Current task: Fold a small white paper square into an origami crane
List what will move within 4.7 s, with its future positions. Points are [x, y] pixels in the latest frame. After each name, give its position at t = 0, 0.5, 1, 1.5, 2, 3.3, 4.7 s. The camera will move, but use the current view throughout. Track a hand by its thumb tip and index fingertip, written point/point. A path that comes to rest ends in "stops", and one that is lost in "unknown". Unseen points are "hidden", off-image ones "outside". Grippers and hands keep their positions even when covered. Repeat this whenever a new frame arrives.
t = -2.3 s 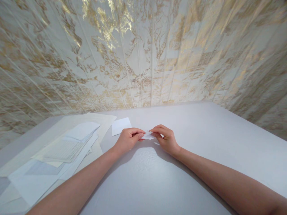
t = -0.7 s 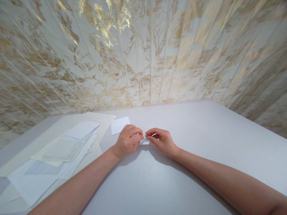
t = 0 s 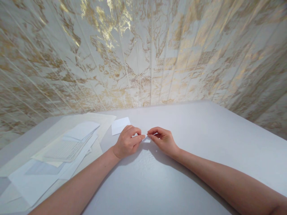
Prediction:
left hand: [140, 137]/[145, 138] [142, 135]/[146, 135] [144, 135]/[148, 132] [144, 136]/[145, 135] [145, 136]/[147, 137] [139, 137]/[143, 139] [139, 136]/[145, 134]

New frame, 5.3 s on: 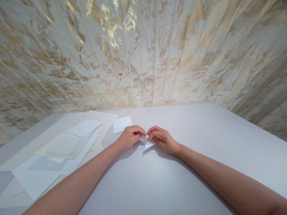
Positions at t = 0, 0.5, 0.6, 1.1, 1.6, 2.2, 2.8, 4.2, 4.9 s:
folded white origami paper: [148, 142] [148, 142] [147, 142] [146, 142] [146, 142] [146, 137] [146, 132] stops
left hand: [141, 134]/[146, 137] [144, 139]/[146, 137] [144, 138]/[147, 136] [144, 135]/[145, 137] [148, 138]/[148, 139] [148, 138]/[150, 137] [149, 136]/[144, 123] [145, 135]/[142, 125] [142, 131]/[142, 125]
right hand: [151, 138]/[150, 143] [150, 139]/[149, 144] [151, 139]/[149, 143] [152, 138]/[150, 143] [151, 139]/[148, 139] [151, 136]/[149, 135] [154, 134]/[151, 136] stops

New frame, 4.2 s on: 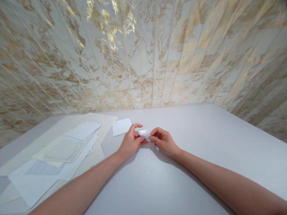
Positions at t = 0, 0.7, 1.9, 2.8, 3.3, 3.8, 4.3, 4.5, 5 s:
left hand: [145, 137]/[142, 127] [142, 133]/[142, 128] [143, 134]/[143, 128] [145, 134]/[139, 136] [148, 137]/[147, 136] [147, 135]/[145, 142] [147, 135]/[145, 139] [148, 136]/[146, 135] [149, 140]/[148, 135]

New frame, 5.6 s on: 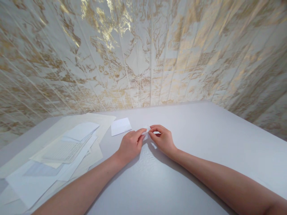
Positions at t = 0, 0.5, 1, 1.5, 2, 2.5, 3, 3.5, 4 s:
left hand: [143, 136]/[147, 131] [143, 134]/[146, 131] [147, 139]/[149, 131] [145, 138]/[148, 130] [145, 137]/[145, 140] [144, 131]/[143, 134] [143, 133]/[139, 130] [143, 135]/[144, 136] [146, 136]/[147, 138]
right hand: [151, 132]/[149, 134] [151, 131]/[150, 133] [152, 131]/[151, 133] [151, 131]/[150, 133] [151, 132]/[149, 134] [152, 135]/[149, 136] [151, 136]/[148, 137] [150, 136]/[148, 137] [147, 136]/[148, 138]

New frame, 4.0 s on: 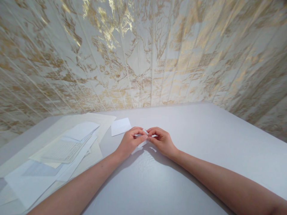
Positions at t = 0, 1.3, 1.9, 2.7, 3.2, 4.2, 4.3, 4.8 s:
folded white origami paper: [144, 137] [145, 142] [145, 144] [147, 138] [146, 133] stops

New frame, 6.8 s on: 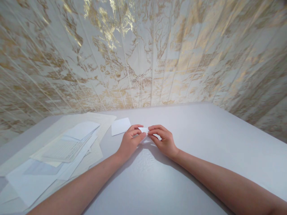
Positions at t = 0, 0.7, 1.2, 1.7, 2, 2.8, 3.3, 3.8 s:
folded white origami paper: [144, 131] [145, 137] [146, 136] [145, 133] [145, 133] [145, 134] [144, 137] [146, 140]
left hand: [145, 134]/[144, 139] [147, 135]/[143, 139] [145, 135]/[143, 137] [145, 137]/[147, 136] [144, 135]/[146, 137] [141, 130]/[144, 130] [141, 132]/[146, 134] [143, 133]/[144, 137]

